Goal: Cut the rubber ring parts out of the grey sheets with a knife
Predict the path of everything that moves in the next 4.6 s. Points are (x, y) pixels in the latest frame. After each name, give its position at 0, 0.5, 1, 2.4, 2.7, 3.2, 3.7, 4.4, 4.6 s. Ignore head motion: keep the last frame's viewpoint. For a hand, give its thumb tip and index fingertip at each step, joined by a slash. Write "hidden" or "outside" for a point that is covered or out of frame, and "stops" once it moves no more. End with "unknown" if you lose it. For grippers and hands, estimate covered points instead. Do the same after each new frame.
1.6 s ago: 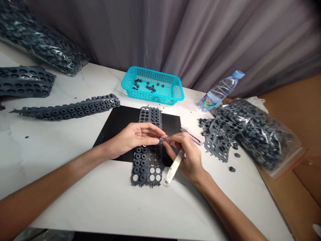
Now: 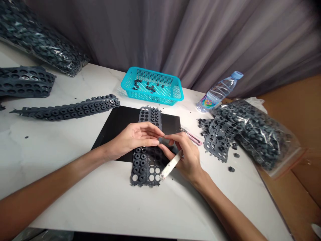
white-handled craft knife: (172, 165) (170, 166) (172, 163) (172, 162) (173, 160) (173, 161) (173, 160) (178, 148) (179, 145)
small grey rubber ring: (161, 139) (161, 140) (160, 138) (161, 138) (161, 137) (161, 139) (161, 136) (150, 112) (145, 79)
left hand: (161, 144)/(162, 134) (161, 141)/(163, 136) (160, 141)/(160, 129) (160, 140)/(162, 136) (160, 141)/(161, 134) (159, 139)/(163, 135) (160, 138)/(164, 135) (149, 109)/(147, 107) (146, 83)/(146, 79)
right hand: (162, 145)/(164, 138) (163, 145)/(162, 142) (165, 144)/(163, 140) (162, 145)/(163, 142) (163, 144)/(166, 138) (163, 144)/(164, 139) (164, 143)/(164, 138) (174, 132)/(170, 133) (176, 131)/(172, 131)

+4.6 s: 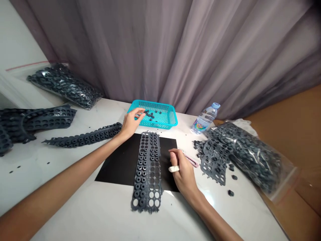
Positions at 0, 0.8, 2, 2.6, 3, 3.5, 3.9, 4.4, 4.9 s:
white-handled craft knife: (175, 168) (182, 168) (182, 170) (182, 169) (181, 170) (180, 176) (185, 170) (178, 171) (178, 171)
left hand: (146, 115)/(146, 112) (155, 162)/(160, 159) (156, 162)/(159, 160) (155, 162)/(159, 161) (156, 163)/(160, 162) (155, 149)/(156, 152) (153, 152)/(154, 150) (152, 162)/(156, 163) (153, 162)/(156, 163)
right hand: (171, 155)/(169, 154) (164, 158)/(165, 157) (162, 164)/(161, 164) (162, 164)/(162, 164) (161, 164)/(161, 165) (162, 166)/(161, 169) (165, 160)/(165, 161) (159, 165)/(159, 164) (159, 164)/(159, 165)

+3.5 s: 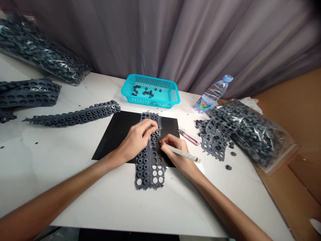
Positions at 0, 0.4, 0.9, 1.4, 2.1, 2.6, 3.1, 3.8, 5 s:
white-handled craft knife: (182, 153) (187, 147) (180, 149) stops
left hand: (155, 127)/(157, 130) (153, 130)/(155, 129) (152, 141)/(157, 141) (153, 141)/(157, 141) (153, 141)/(156, 144) (152, 137)/(156, 142) (152, 139)/(158, 141) stops
right hand: (163, 144)/(162, 147) (166, 139)/(166, 139) (159, 143)/(160, 143) stops

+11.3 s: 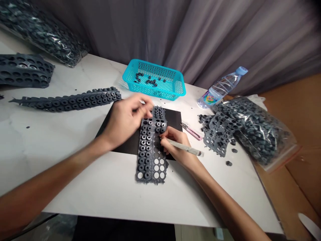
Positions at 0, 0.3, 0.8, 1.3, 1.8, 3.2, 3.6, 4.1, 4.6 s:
white-handled craft knife: (183, 147) (193, 141) (189, 139) (189, 138) (189, 138) (196, 138) (188, 138) stops
grey rubber sheet of ring parts: (152, 143) (152, 143) (152, 143) (152, 142) (153, 142) (157, 138) stops
few small grey rubber rings: (149, 109) (152, 116) (148, 123) hidden hidden hidden hidden hidden hidden
left hand: (151, 108)/(152, 109) (154, 113)/(154, 112) (152, 113)/(153, 120) (162, 130)/(163, 129) (162, 131)/(163, 129) (162, 129)/(164, 129) (160, 129)/(162, 129) stops
right hand: (162, 140)/(163, 141) (169, 130)/(169, 132) (168, 132)/(169, 131) (168, 132)/(169, 132) (168, 132)/(169, 131) (173, 131)/(173, 130) (168, 132)/(169, 131) stops

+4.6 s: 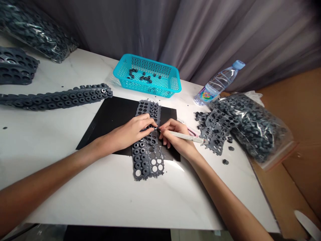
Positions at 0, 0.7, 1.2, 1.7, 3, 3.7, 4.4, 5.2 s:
white-handled craft knife: (184, 137) (182, 137) (181, 137) (200, 136) (191, 150) (189, 148) (178, 147) (195, 150)
few small grey rubber rings: hidden hidden (144, 103) (151, 127) (155, 130) (160, 133) (163, 136) (163, 135)
left hand: (154, 128)/(156, 129) (156, 128)/(157, 129) (151, 104)/(150, 105) (153, 123)/(156, 124) (163, 130)/(162, 130) (164, 133)/(160, 132) stops
right hand: (161, 131)/(162, 130) (161, 132)/(162, 132) (161, 133)/(163, 133) (177, 119)/(177, 125) (167, 129)/(167, 134) (164, 132)/(164, 137) (165, 133)/(168, 137) (166, 135)/(167, 140)

